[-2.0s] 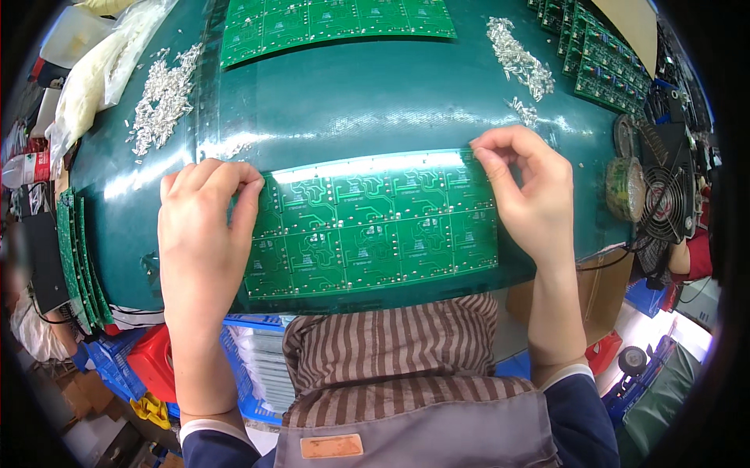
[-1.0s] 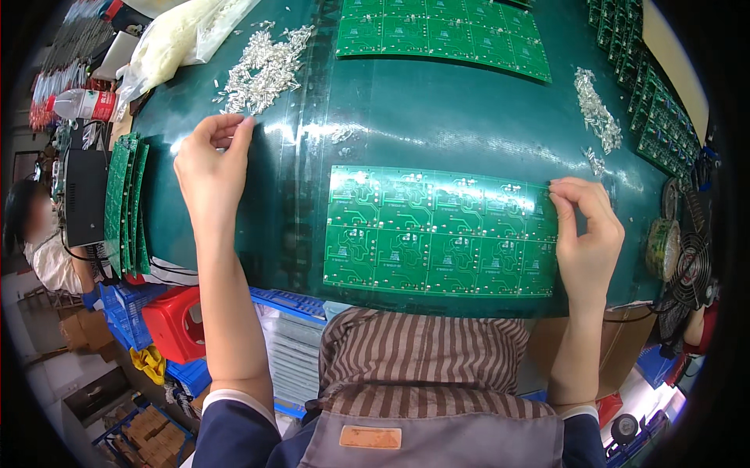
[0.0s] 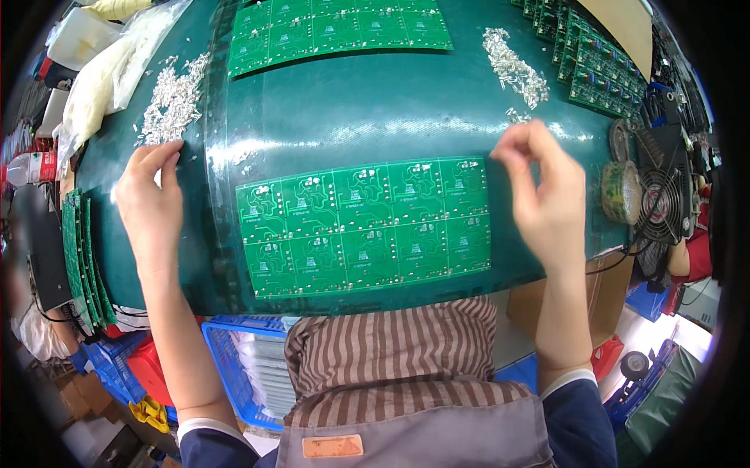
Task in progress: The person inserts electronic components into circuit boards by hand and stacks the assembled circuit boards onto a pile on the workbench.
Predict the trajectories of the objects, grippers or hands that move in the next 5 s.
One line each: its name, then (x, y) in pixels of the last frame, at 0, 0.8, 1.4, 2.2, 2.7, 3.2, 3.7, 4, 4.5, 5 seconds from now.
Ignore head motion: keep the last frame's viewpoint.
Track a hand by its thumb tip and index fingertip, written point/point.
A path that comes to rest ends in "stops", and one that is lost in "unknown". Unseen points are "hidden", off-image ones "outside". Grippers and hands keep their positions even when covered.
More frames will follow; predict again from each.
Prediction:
small white electronic component: (182, 143) (341, 233) (346, 237) (329, 234) (324, 234) (325, 236) (338, 233) hidden hidden hidden
small white electronic component: (493, 153) (391, 225) (393, 220) hidden hidden hidden hidden hidden hidden hidden
small white electronic component: hidden hidden hidden hidden hidden (523, 119) (503, 180) (463, 214) (456, 208) (453, 222)
left hand: (168, 154)/(172, 142) (326, 246)/(329, 236) (326, 246)/(328, 239) (314, 240)/(313, 234) (309, 242)/(307, 236) (311, 245)/(312, 238) (316, 251)/(320, 239) (204, 174)/(198, 165) (186, 166)/(184, 153) (193, 163)/(193, 147)
right hand: (504, 150)/(507, 149) (403, 223)/(402, 224) (402, 224)/(406, 223) (443, 194)/(440, 178) (525, 118)/(528, 115) (532, 121)/(534, 116) (511, 184)/(504, 168) (473, 217)/(471, 207) (462, 215)/(464, 209) (458, 225)/(462, 219)

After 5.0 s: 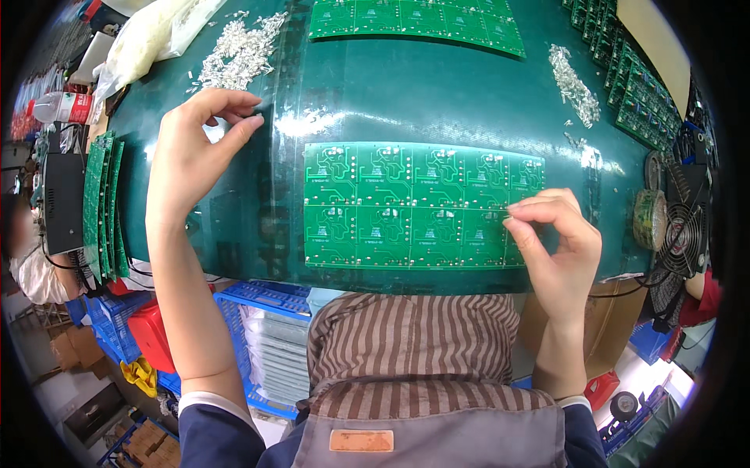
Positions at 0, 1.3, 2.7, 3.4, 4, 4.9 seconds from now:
small white electronic component: (506, 215) (496, 213) (490, 219) hidden hidden hidden
small white electronic component: hidden (244, 123) (273, 168) (334, 201) (337, 207) (338, 209)
small white electronic component: hidden hidden hidden (584, 152) (543, 201) (533, 208)
left hand: (250, 118)/(251, 103) (237, 127)/(230, 126) (259, 179)/(253, 162) (322, 205)/(321, 198) (324, 214)/(323, 209) (322, 215)/(325, 207)
right hand: (509, 220)/(516, 213) (504, 216)/(508, 216) (502, 221)/(507, 209) (589, 158)/(589, 150) (548, 209)/(552, 199) (537, 211)/(540, 207)

